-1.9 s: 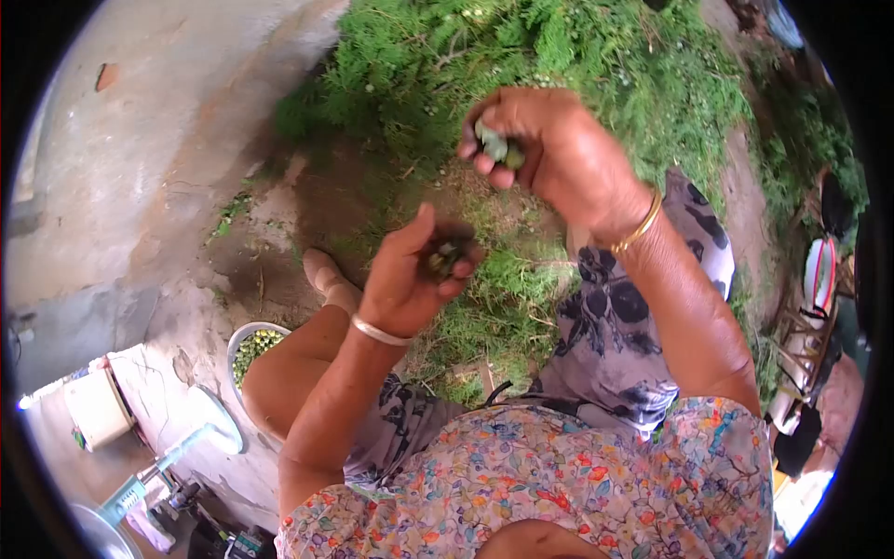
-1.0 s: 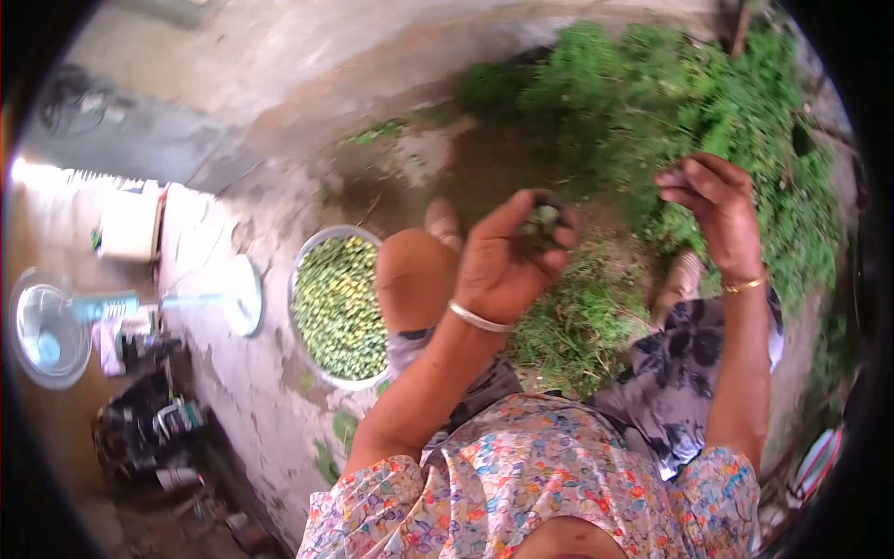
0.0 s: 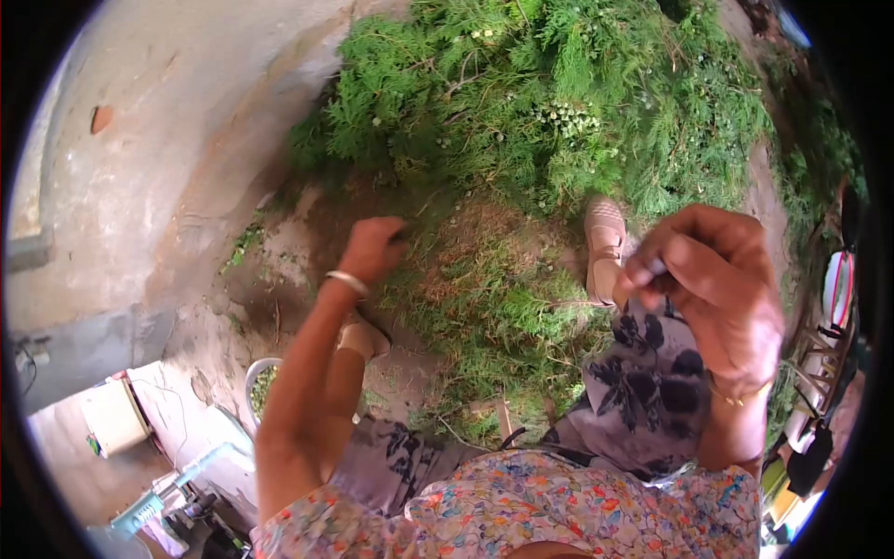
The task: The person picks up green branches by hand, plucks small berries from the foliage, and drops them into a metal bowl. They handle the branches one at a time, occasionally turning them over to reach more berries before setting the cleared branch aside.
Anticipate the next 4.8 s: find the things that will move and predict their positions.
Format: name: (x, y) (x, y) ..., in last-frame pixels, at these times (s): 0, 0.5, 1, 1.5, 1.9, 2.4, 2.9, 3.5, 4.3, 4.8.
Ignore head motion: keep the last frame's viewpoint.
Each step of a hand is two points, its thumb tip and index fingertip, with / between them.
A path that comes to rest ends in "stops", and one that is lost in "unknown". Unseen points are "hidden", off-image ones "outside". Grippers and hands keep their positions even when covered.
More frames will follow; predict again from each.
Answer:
handful of green berries: hidden hidden hidden (462, 226) (478, 227) (498, 228) (518, 230) (527, 249) (503, 239) (534, 230)
left hand: (404, 246)/(406, 227) (453, 222)/(447, 220) (455, 207)/(455, 208) (462, 216)/(466, 217) (462, 195)/(456, 195) (533, 205)/(528, 199) (532, 223)/(529, 222) (535, 236)/(531, 237) (506, 238)/(508, 240) (539, 231)/(537, 230)
right hand: (674, 235)/(656, 257) (687, 172)/(683, 222) (685, 180)/(679, 226) (686, 183)/(678, 227) (687, 182)/(677, 223) (709, 192)/(699, 230) (723, 207)/(712, 240) (721, 206)/(712, 239) (716, 202)/(708, 236) (721, 211)/(712, 243)

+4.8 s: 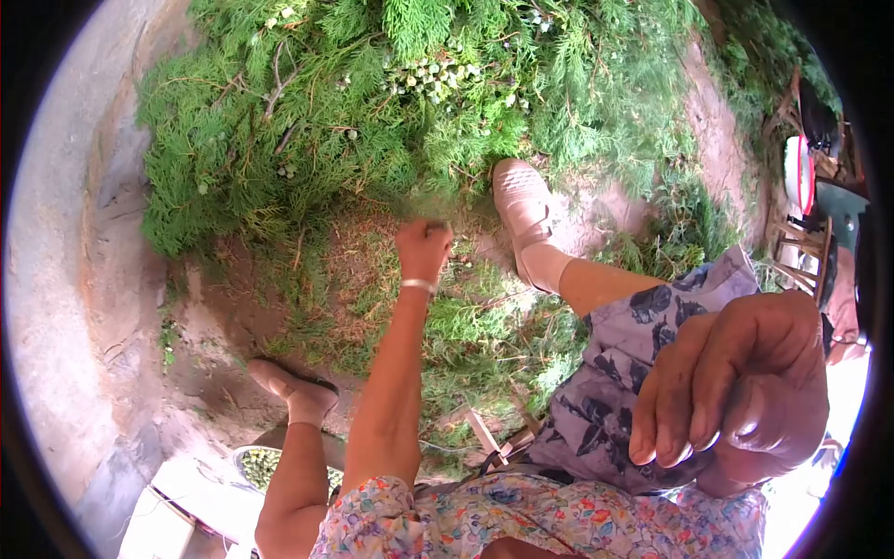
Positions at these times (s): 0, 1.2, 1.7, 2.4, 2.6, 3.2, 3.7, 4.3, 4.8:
handful of green berries: (436, 229) hidden (445, 251) (435, 250) (432, 249) (436, 215) hidden hidden (437, 437)
left hand: (441, 229)/(439, 228) (470, 264)/(461, 263) (451, 253)/(448, 248) (458, 240)/(453, 235) (450, 249)/(450, 239) (447, 215)/(438, 212) (469, 201)/(465, 196) (453, 259)/(452, 241) (364, 440)/(436, 397)
right hand: (749, 398)/(711, 408) (736, 429)/(688, 432) (748, 424)/(698, 431) (766, 401)/(712, 419) (773, 389)/(723, 406) (775, 375)/(725, 400) (784, 369)/(746, 406) (770, 412)/(738, 424) (602, 537)/(585, 497)

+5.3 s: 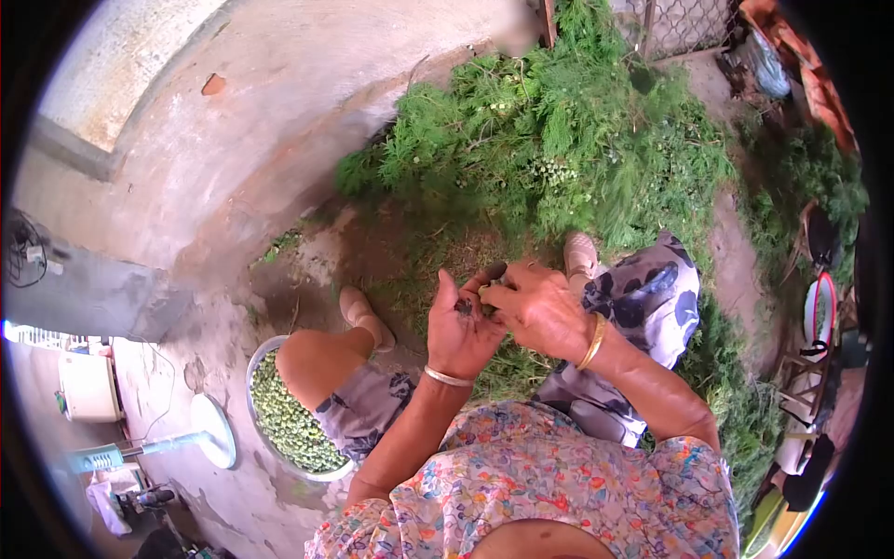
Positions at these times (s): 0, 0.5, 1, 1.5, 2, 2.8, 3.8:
handful of green berries: (476, 303) (486, 343) (474, 373) (455, 359) (460, 358) (366, 398) hidden
left hand: (439, 271)/(501, 267) (473, 331)/(485, 335) (471, 352)/(474, 353) (442, 349)/(454, 340) (436, 344)/(459, 336) (349, 379)/(364, 371) (258, 413)/(265, 427)
right hand: (506, 313)/(497, 301) (502, 329)/(502, 337) (489, 357)/(500, 355) (498, 356)/(492, 357) (467, 375)/(475, 361) (474, 347)/(477, 354) (490, 391)/(503, 379)

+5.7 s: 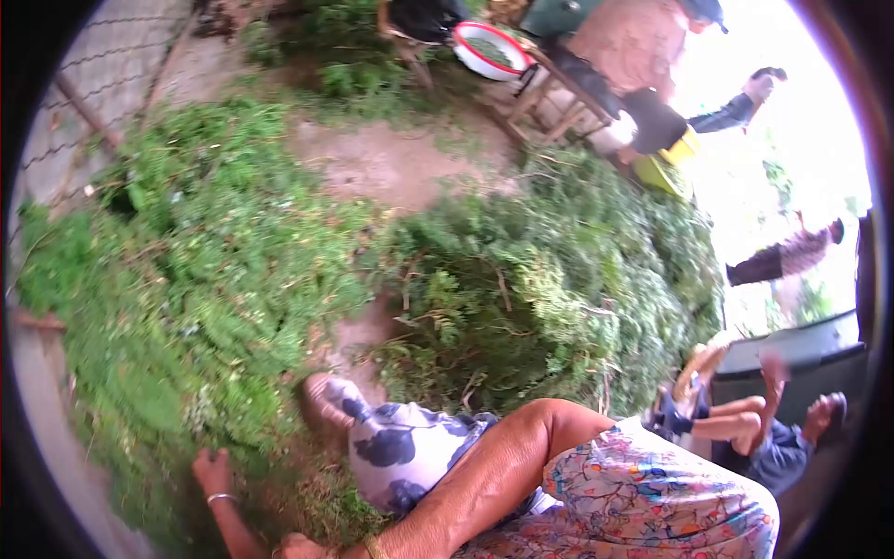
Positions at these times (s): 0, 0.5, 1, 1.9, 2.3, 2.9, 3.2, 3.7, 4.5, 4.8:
cypress sprig with dense pale berries: (200, 409) (204, 411) (207, 412) (296, 528) (333, 540) stops
forked leafy cypress branch with berries: hidden hidden hidden outside (211, 548) hidden hidden hidden hidden hidden

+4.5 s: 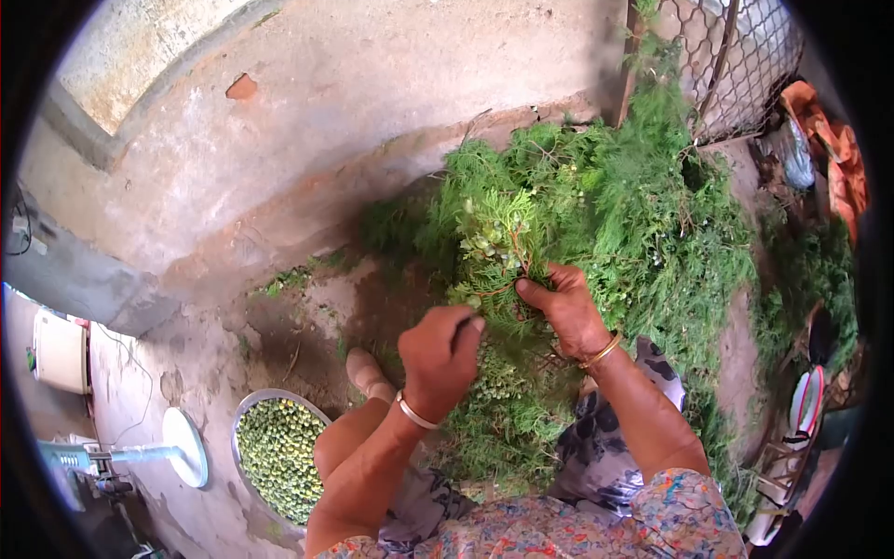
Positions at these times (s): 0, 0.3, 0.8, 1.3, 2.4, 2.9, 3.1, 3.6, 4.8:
forked leafy cypress branch with berries: (511, 275) (481, 295) (494, 310) (474, 311) (504, 308) (534, 300) (515, 303) (490, 299) (503, 300)
handful of green berries: hidden hidden hidden hidden hidden (375, 269) (410, 279) (458, 298) (434, 289)
left hand: (483, 326)/(471, 317) (481, 307)/(464, 314) (395, 270)/(401, 276) (473, 303)/(474, 300) (443, 283)/(443, 272) (370, 259)/(376, 250) (402, 267)/(416, 254) (488, 294)/(474, 288) (463, 281)/(455, 279)
right hand: (518, 284)/(515, 286) (511, 294)/(514, 295) (516, 315)/(516, 312) (524, 310)/(524, 310) (513, 320)/(511, 319) (529, 317)/(533, 323) (528, 313)/(531, 321) (514, 318)/(518, 316) (516, 325)/(516, 325)

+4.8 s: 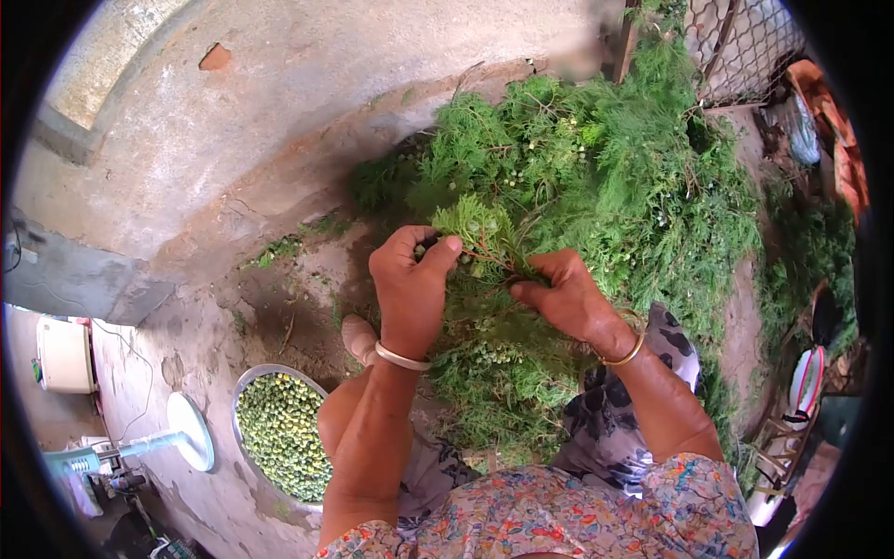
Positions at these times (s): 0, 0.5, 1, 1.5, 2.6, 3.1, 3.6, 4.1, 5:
forked leafy cypress branch with berries: (489, 268) (481, 276) (500, 264) (498, 274) (510, 271) (517, 254) (507, 269) (518, 263) (504, 272)
handful of green berries: (422, 250) (430, 262) (439, 275) hidden hidden (446, 290) (426, 278) (405, 265) hidden
left hand: (455, 241)/(445, 239) (400, 224)/(397, 228) (451, 239)/(448, 231) (483, 273)/(477, 255) (482, 305)/(481, 313) (453, 250)/(460, 246) (480, 260)/(475, 274) (389, 235)/(410, 233) (512, 282)/(498, 283)
right hand: (515, 289)/(515, 289) (513, 291)/(521, 298) (526, 283)/(532, 289) (525, 292)/(529, 295) (540, 277)/(532, 265) (551, 265)/(559, 265) (536, 284)/(537, 284) (548, 277)/(558, 283) (532, 290)/(530, 284)

